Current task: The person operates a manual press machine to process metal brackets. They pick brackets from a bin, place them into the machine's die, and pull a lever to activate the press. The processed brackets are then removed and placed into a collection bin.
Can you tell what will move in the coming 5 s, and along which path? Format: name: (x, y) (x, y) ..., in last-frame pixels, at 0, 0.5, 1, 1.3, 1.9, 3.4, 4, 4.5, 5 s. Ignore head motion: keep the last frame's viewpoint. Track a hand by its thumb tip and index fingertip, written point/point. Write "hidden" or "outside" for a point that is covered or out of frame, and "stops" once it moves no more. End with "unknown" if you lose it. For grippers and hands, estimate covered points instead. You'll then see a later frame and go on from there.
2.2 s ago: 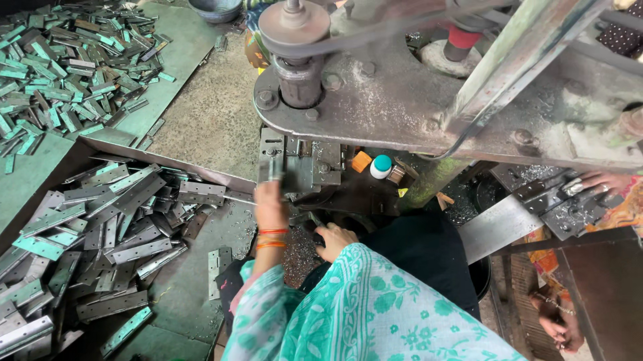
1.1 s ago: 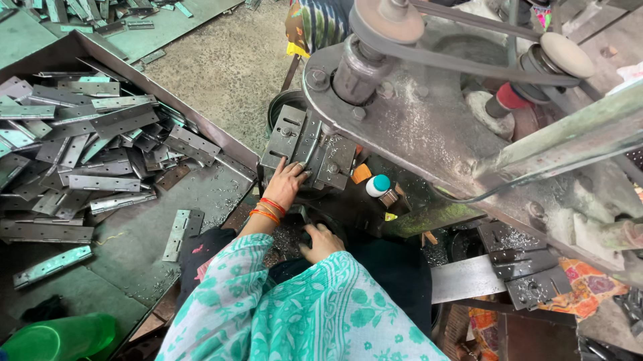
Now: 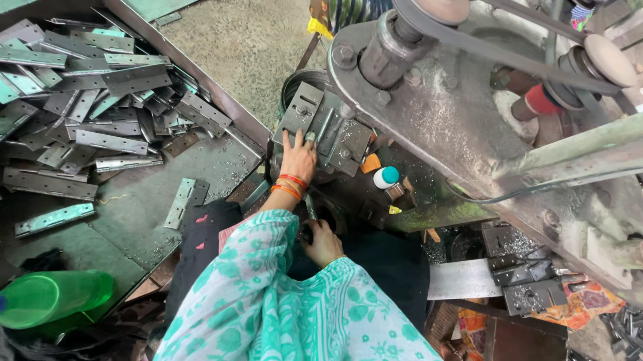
steel hinge with holes: (323, 130) (326, 131) (324, 130) (324, 129) (328, 125) (327, 117) (314, 152) (323, 165) (312, 156)
metal press lever with black grip: (310, 211) (312, 210) (310, 209) (311, 205) (309, 211) (305, 222) (307, 206) stops
left hand: (312, 156)/(312, 143) (312, 161)/(315, 145) (313, 161)/(308, 150) (314, 161)/(308, 151) (314, 158)/(313, 144) (315, 140)/(316, 125) (296, 183)/(297, 169) (294, 164)/(292, 156) (282, 149)/(284, 126)
right hand: (302, 241)/(306, 221) (304, 237)/(308, 221) (303, 241)/(305, 216) (302, 228)/(308, 211) (300, 245)/(304, 226) (295, 254)/(300, 234) (301, 233)/(307, 216) (338, 187)/(342, 176) (329, 175)/(332, 170)

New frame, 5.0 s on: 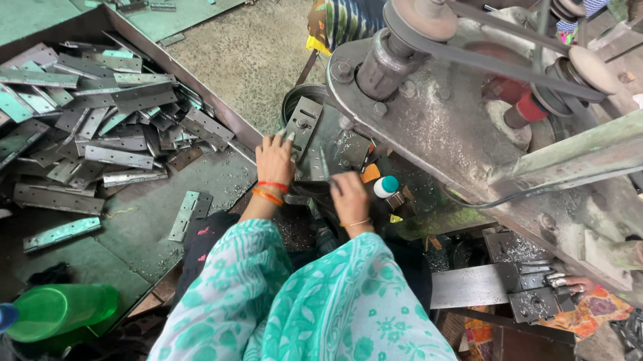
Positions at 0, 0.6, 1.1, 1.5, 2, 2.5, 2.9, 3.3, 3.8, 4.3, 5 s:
steel hinge with holes: (318, 165) (317, 154) (318, 150) (319, 141) (324, 140) (324, 139) (326, 133) (330, 130) hidden hidden hidden
steel hinge with holes: (190, 217) (190, 217) (190, 217) (190, 217) (190, 217) (190, 217) (190, 217) (190, 217) (190, 217) (202, 214) (246, 160)
metal press lever with black grip: (314, 213) (310, 210) (309, 214) (307, 224) (310, 222) (308, 214) (304, 229) (309, 219) (312, 227) (316, 214) (312, 213)
left hand: (289, 158)/(291, 137) (302, 176)/(306, 165) (306, 171)/(306, 161) (312, 165)/(310, 155) (312, 164)/(314, 153) (312, 162)/(316, 151) (314, 163)/(314, 158) (320, 154)/(318, 147) (293, 160)/(292, 142) (200, 221)/(184, 202) (250, 167)/(239, 152)
right hand: (334, 183)/(337, 179) (308, 248)/(316, 221) (306, 249)/(310, 225) (300, 256)/(303, 237) (304, 254)/(307, 233) (304, 243)/(309, 226) (295, 265)/(299, 245) (304, 246)/(309, 230) (305, 255)/(309, 236) (314, 239)/(318, 226) (307, 241)/(312, 228)

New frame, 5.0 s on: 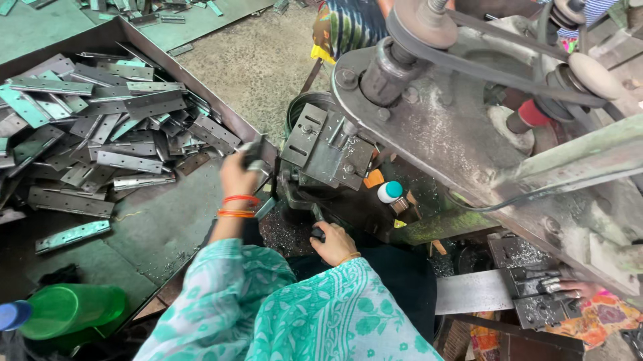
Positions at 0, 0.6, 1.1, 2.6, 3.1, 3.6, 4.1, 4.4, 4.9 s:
steel hinge with holes: (255, 156) (333, 141) (332, 148) (329, 131) (333, 128) (335, 127) (321, 164) (317, 170) (337, 176)
metal press lever with black grip: (316, 213) (319, 216) (317, 215) (309, 227) (313, 209) (307, 232) (314, 213) (311, 213) (316, 215)
left hand: (256, 165)/(246, 149) (325, 180)/(318, 176) (324, 174)/(322, 171) (323, 154)/(322, 146) (323, 155)/(325, 142) (325, 151)/(325, 139) (308, 192)/(307, 180) (306, 190)/(308, 179) (313, 171)/(318, 159)
right hand: (312, 240)/(316, 227) (310, 241)/(317, 224) (311, 244)/(316, 227) (301, 256)/(304, 238) (311, 236)/(316, 220) (300, 259)/(303, 242) (310, 239)/(315, 223) (306, 231)/(316, 216) (357, 186)/(359, 184)

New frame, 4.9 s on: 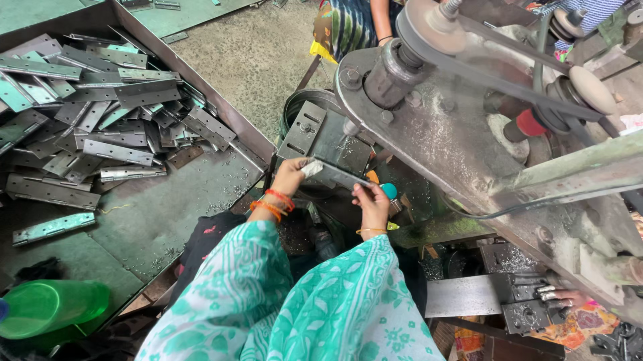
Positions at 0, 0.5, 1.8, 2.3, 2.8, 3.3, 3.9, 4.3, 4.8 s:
steel hinge with holes: (339, 175) (320, 160) (324, 135) (330, 130) (330, 126) (336, 122) hidden hidden hidden
shiny green-tinted steel hinge: (53, 228) (53, 228) (53, 228) (53, 228) (53, 228) (53, 228) (53, 228) (32, 230) (151, 225)
metal press lever with black grip: (313, 215) (313, 215) (302, 222) (304, 222) (307, 208) (308, 234) (306, 212) (298, 214) (305, 209)
left hand: (313, 169)/(317, 157) (313, 186)/(312, 168) (312, 157)/(314, 145) (319, 150)/(320, 142) (318, 151)/(317, 143) (323, 148)/(323, 139) (137, 178)/(131, 174) (81, 212)/(78, 211) (181, 208)/(182, 201)
right hand: (357, 185)/(358, 183) (318, 196)/(322, 176) (292, 255)/(298, 233) (293, 252)/(301, 232) (303, 235)/(309, 218) (299, 258)/(306, 240) (309, 237)/(313, 224) (303, 240)/(306, 226) (306, 236)/(310, 223)

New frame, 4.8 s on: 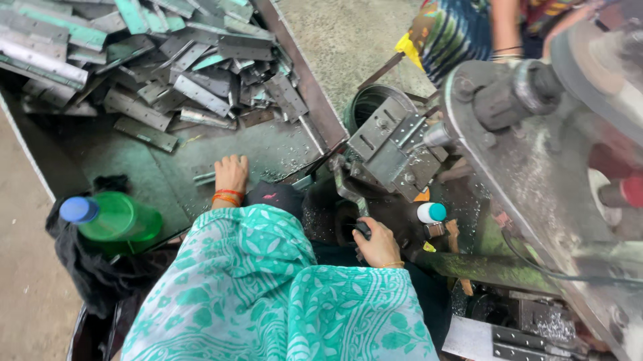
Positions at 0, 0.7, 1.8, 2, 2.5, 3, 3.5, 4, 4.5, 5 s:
shiny green-tinted steel hinge: (218, 175) (418, 141) (405, 137) (403, 137) (405, 132) (406, 132) (408, 126) (406, 128) (406, 131) (394, 146)
metal press lever with black grip: (362, 206) (366, 202) (359, 201) (349, 213) (354, 204) (356, 203) (346, 211) (341, 218) (354, 205) (355, 205)
left hand: (238, 168)/(240, 162) (367, 172)/(382, 167) (377, 157)/(373, 150) (376, 157)/(373, 150) (376, 156)/(376, 149) (375, 155)/(378, 147) (379, 152)/(384, 140) (383, 149)/(388, 135) (382, 156)/(380, 147) (363, 173)/(369, 160)
right hand: (355, 232)/(360, 221) (352, 224)/(360, 213) (346, 231)/(353, 216) (334, 239)/(345, 222) (340, 236)/(349, 220) (343, 235)/(352, 216) (327, 242)/(337, 224) (322, 249)/(332, 230) (343, 235)/(350, 219) (346, 231)/(352, 220)

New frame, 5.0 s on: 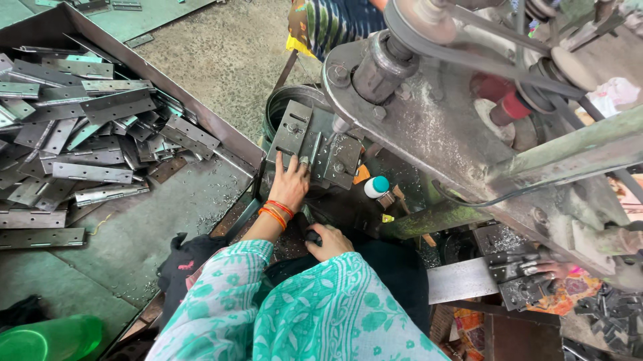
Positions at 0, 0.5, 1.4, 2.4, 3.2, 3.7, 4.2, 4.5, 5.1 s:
shiny green-tinted steel hinge: (314, 152) (315, 157) (320, 166) (317, 152) (320, 141) (322, 129) (325, 127) (326, 125) (320, 124)
metal press lever with black grip: (306, 217) (308, 215) (312, 215) (307, 226) (306, 218) (302, 226) (302, 233) (306, 221) (317, 226)
left hand: (304, 184)/(305, 169) (305, 182)/(304, 173) (302, 160)/(299, 140) (304, 173)/(307, 162) (311, 163)/(310, 158) (313, 160)/(312, 146) (314, 154)/(314, 141) (317, 154)/(313, 147) (312, 148)/(309, 134)
right hand: (308, 244)/(310, 230) (307, 243)/(311, 227) (333, 191)/(335, 181) (302, 260)/(306, 238) (305, 249)/(309, 233) (296, 261)/(300, 239) (296, 261)/(299, 242) (303, 254)/(306, 235) (313, 255)/(315, 236)

